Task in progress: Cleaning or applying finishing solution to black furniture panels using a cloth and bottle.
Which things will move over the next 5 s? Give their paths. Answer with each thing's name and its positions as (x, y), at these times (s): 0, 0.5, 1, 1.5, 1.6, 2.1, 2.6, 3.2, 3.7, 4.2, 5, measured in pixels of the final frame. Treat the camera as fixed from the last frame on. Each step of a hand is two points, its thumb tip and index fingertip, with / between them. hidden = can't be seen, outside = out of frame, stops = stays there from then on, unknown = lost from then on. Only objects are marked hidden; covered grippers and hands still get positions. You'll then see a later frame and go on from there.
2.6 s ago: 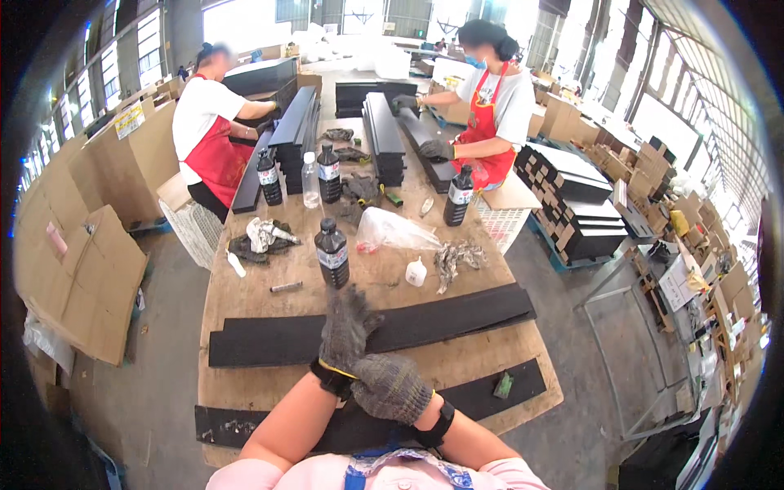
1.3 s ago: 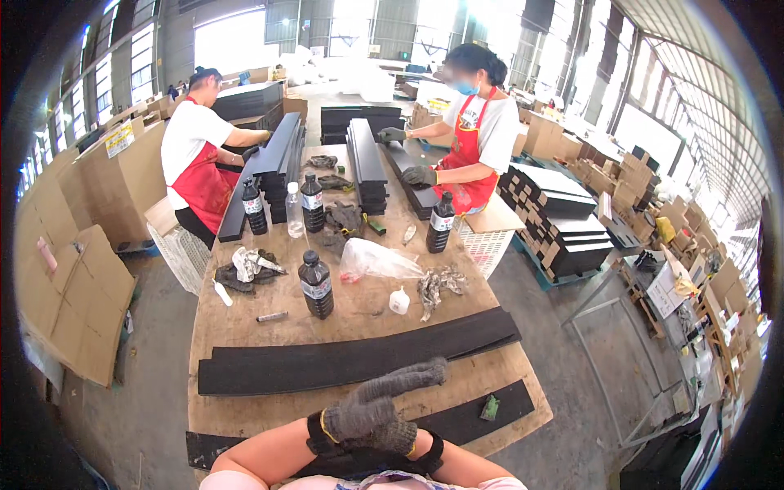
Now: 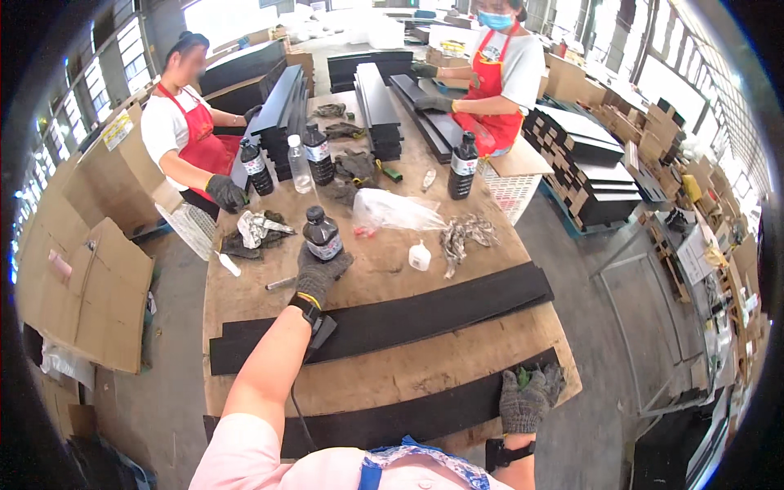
plastic bottle of black liquid: (323, 240) (307, 248) (224, 337) (360, 367) (364, 371) (356, 369) (338, 355) (339, 350) (338, 361) (338, 362) (343, 342)
small green sponge pad: (524, 375) (486, 362) (431, 342) (453, 350) (448, 348) (422, 356) (397, 361) (411, 361) (419, 369) (420, 370) (392, 361)
left hand: (348, 259)/(328, 239) (322, 250)/(315, 238) (239, 367)/(257, 345) (368, 407)/(348, 359) (368, 409)/(350, 360) (350, 403)/(336, 345) (313, 349)/(320, 317) (325, 365)/(322, 319) (343, 392)/(326, 335) (336, 381)/(320, 329) (323, 324)/(340, 287)
right hand: (506, 375)/(540, 369) (487, 346)/(486, 327) (429, 338)/(425, 312) (462, 339)/(442, 323) (456, 346)/(440, 326) (420, 355)/(417, 324) (395, 357)/(392, 333) (403, 361)/(394, 330) (406, 380)/(401, 341) (406, 373)/(405, 338) (376, 370)/(373, 337)

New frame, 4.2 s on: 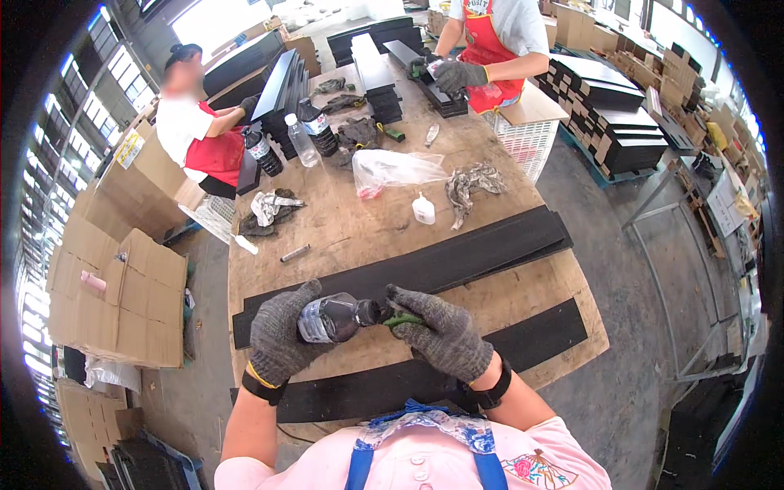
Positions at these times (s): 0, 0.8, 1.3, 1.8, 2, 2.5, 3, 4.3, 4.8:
plastic bottle of black liquid: (332, 318) (323, 294) (329, 280) (314, 298) (317, 300) (325, 292) (335, 292) (324, 273) (322, 289)
small green sponge pad: (398, 318) (377, 313) (388, 305) (388, 303) (390, 302) (388, 302) (386, 304) (395, 289) (390, 296)
left hand: (335, 339)/(315, 288) (303, 278)/(317, 241) (318, 286)/(326, 242) (315, 317)/(305, 272) (317, 320)/(309, 272) (315, 311)/(314, 260) (315, 274)/(327, 251) (307, 293)/(318, 241) (312, 308)/(316, 252)
right hand: (399, 326)/(395, 289) (373, 326)/(369, 292) (385, 314)/(377, 286) (388, 311)/(378, 287) (390, 309)/(381, 285) (387, 310)/(381, 287) (384, 311)/(376, 290) (396, 295)/(388, 273) (390, 300)/(382, 279)

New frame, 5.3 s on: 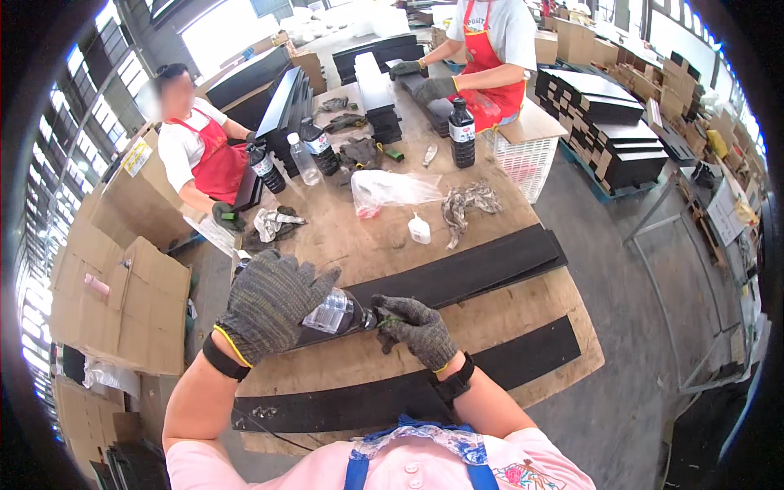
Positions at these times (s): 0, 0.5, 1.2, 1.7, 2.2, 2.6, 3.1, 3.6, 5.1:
plastic bottle of black liquid: (326, 310) (303, 238) stops
small green sponge pad: (385, 321) (396, 314) hidden hidden hidden (250, 368) (235, 421) (234, 382) (233, 386)
left hand: (316, 313)/(323, 274) (311, 248)/(298, 229) (339, 328)/(332, 294) (485, 398)/(482, 356) (200, 446)/(189, 437) (265, 425)/(248, 409) (268, 421)/(250, 415) stops
right hand: (386, 322)/(378, 301) (395, 320)/(390, 292) (598, 318)/(596, 307) (559, 309)/(552, 291) (508, 300)/(495, 282) (244, 370)/(248, 349) (232, 425)/(236, 415) (233, 389)/(234, 378) (238, 390)/(240, 381)

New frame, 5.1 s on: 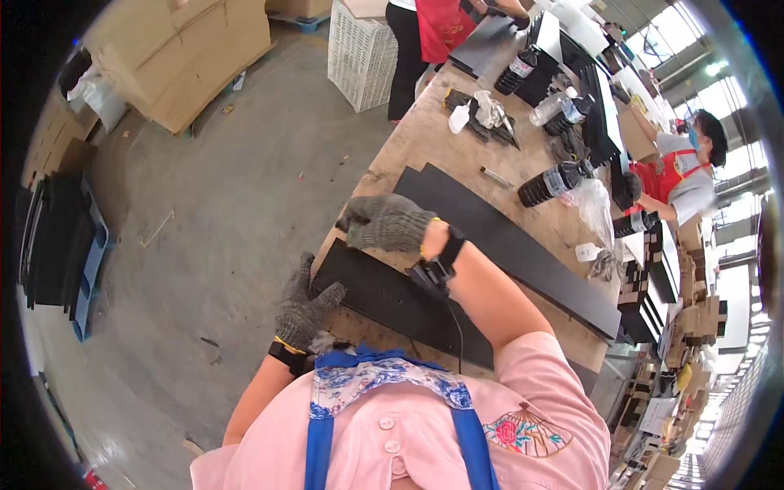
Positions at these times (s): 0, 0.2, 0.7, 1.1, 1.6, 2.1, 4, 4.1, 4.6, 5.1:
small green sponge pad: (343, 224) (349, 246) (386, 258) (415, 268) (449, 279) hidden (588, 364) (587, 384) (573, 394) hidden
left hand: (343, 291)/(310, 261) (340, 287)/(312, 260) (335, 286)/(309, 256) (335, 287)/(307, 257) (328, 290)/(317, 255) (388, 333)/(405, 315) (495, 380)/(514, 356) (490, 378)/(511, 352) (495, 372)/(516, 352) (437, 324)/(449, 310)
right hand: (354, 237)/(354, 224) (361, 258)/(358, 247) (374, 252)/(377, 237) (426, 290)/(433, 284) (454, 271)/(458, 272) (425, 283)/(426, 273) (592, 367)/(589, 366) (589, 384)/(584, 384) (569, 397)/(573, 393) (551, 387)/(558, 382)

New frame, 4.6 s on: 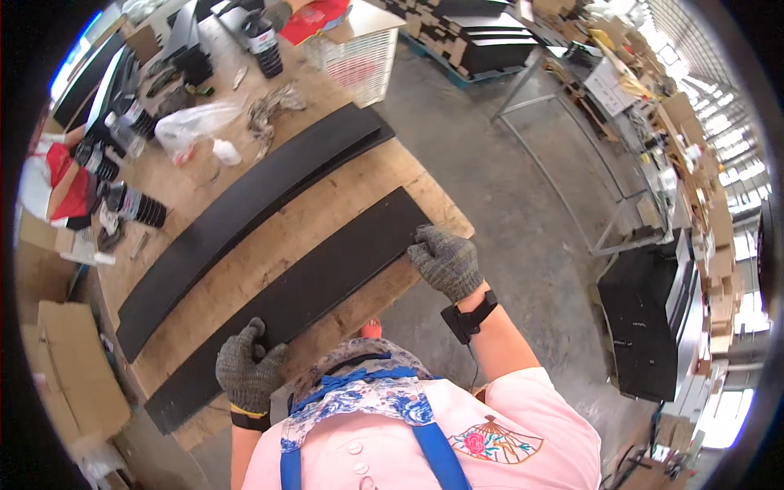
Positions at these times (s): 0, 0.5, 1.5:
left hand: (278, 352)/(257, 325) (203, 382)/(192, 369) (192, 383)/(180, 366)
right hand: (415, 247)/(419, 233) (360, 281)/(362, 264) (391, 262)/(396, 244)

